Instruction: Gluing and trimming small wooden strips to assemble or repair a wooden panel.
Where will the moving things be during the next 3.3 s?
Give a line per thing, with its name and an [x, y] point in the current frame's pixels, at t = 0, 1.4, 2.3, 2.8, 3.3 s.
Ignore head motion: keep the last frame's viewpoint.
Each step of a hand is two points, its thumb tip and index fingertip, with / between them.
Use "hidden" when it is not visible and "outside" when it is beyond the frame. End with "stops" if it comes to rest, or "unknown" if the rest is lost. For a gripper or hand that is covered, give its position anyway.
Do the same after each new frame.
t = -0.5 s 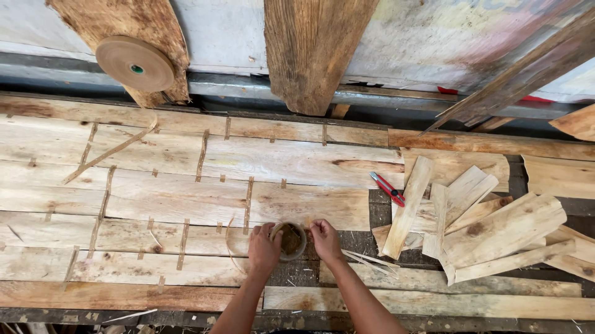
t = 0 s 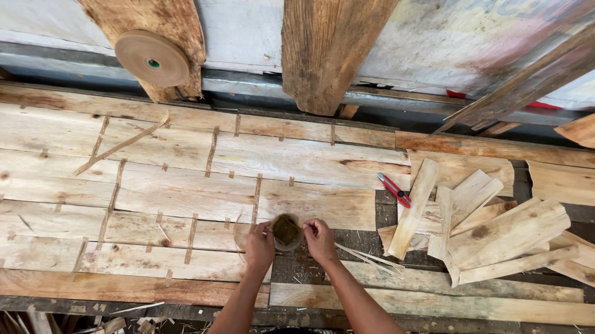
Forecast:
small round glue bowl: [285, 233] [254, 227] stops
short piece of brown paper tape: hidden hidden [300, 224] [363, 217] hidden
left hand: [269, 230]/[270, 225] [265, 225]/[262, 222] [294, 227]/[291, 226] [351, 219]/[347, 216] [379, 195]/[374, 184]
right hand: [304, 225]/[305, 227] [272, 223]/[274, 224] [303, 220]/[305, 217] [368, 213]/[368, 213] [397, 189]/[395, 190]

